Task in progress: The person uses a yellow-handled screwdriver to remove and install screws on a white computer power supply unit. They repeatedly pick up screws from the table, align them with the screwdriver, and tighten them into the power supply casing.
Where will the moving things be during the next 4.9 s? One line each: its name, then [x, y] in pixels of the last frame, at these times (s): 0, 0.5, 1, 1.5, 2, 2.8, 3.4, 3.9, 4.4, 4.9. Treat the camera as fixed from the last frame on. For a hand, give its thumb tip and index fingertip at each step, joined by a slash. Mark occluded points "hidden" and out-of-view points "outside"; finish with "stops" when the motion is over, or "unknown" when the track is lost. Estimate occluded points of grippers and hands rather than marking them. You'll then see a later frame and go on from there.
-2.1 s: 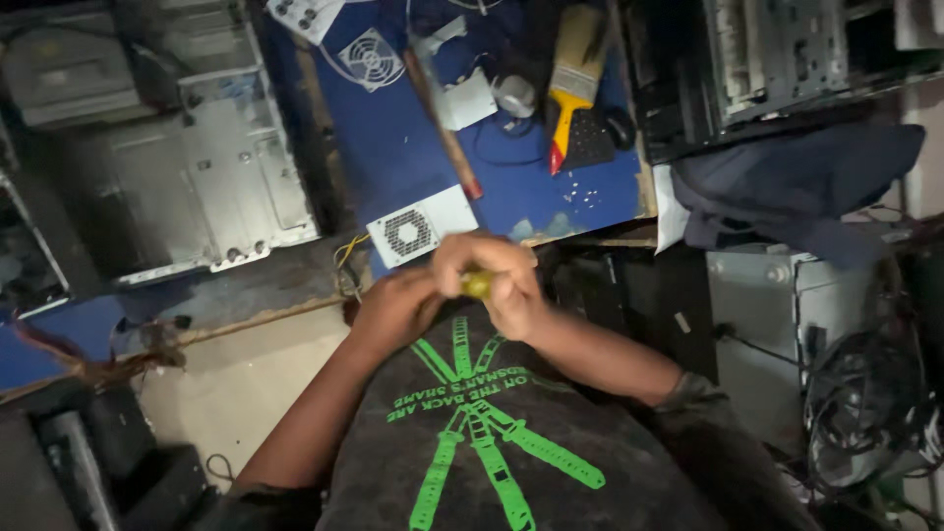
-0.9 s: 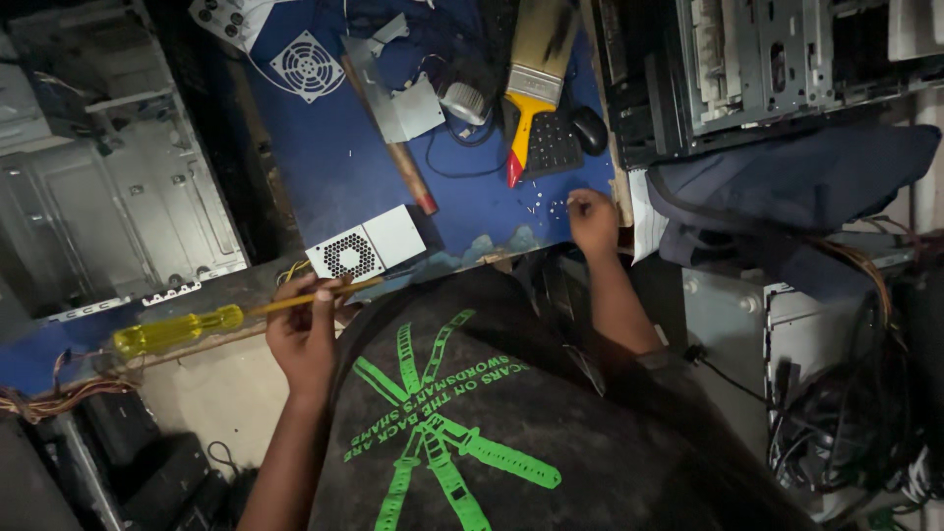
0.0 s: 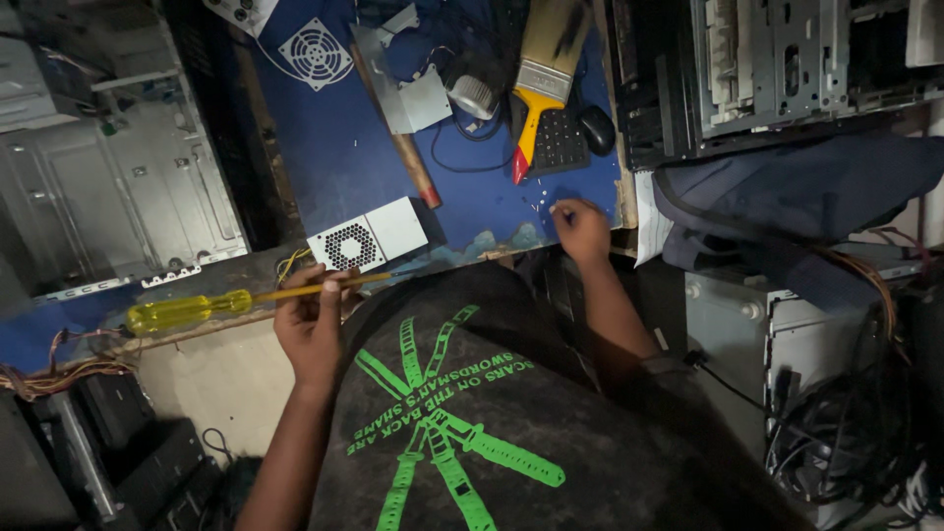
yellow-handled screwdriver: [254, 299] [253, 304] [253, 315] [243, 318] [256, 300] [192, 405] [212, 390] [212, 394] [203, 446] [209, 434]
small silver screw: hidden hidden hidden [551, 205] [526, 209] [481, 259] [483, 270] [481, 275] [450, 281] [419, 314]
left hand: [331, 284]/[323, 267] [328, 289]/[319, 272] [327, 296]/[316, 280] [318, 299]/[309, 282] [331, 287]/[323, 269] [295, 355]/[275, 347] [316, 349]/[295, 339] [316, 355]/[294, 343] [325, 370]/[298, 374] [316, 383]/[305, 381]
right hand: [545, 195]/[548, 189] [536, 191]/[539, 183] [523, 202]/[533, 196] [536, 187]/[540, 183] [522, 198]/[516, 187] [502, 247]/[494, 259] [492, 261]/[487, 271] [487, 263]/[481, 272] [459, 270]/[453, 275] [425, 303]/[418, 305]

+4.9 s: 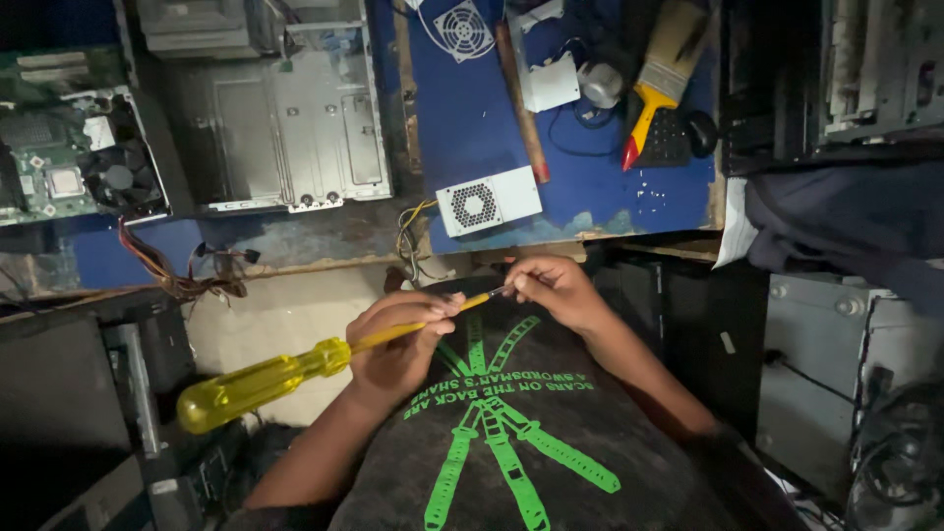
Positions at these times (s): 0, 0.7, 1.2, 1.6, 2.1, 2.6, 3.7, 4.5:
yellow-handled screwdriver: [351, 348] [450, 234] [511, 201] [511, 201] [509, 201] [522, 212] [529, 198] [549, 219]
left hand: [446, 319]/[439, 315] [492, 254]/[494, 236] [502, 225]/[504, 207] [502, 219]/[499, 205] [497, 221]/[498, 206] [494, 225]/[505, 207] [516, 218]/[517, 201] [518, 233]/[538, 216]
right hand: [516, 277]/[507, 279] [531, 256]/[529, 189] [519, 226]/[510, 172] [516, 222]/[508, 171] [516, 223]/[509, 174] [487, 220]/[528, 190] [526, 208]/[550, 182] [526, 226]/[553, 198]

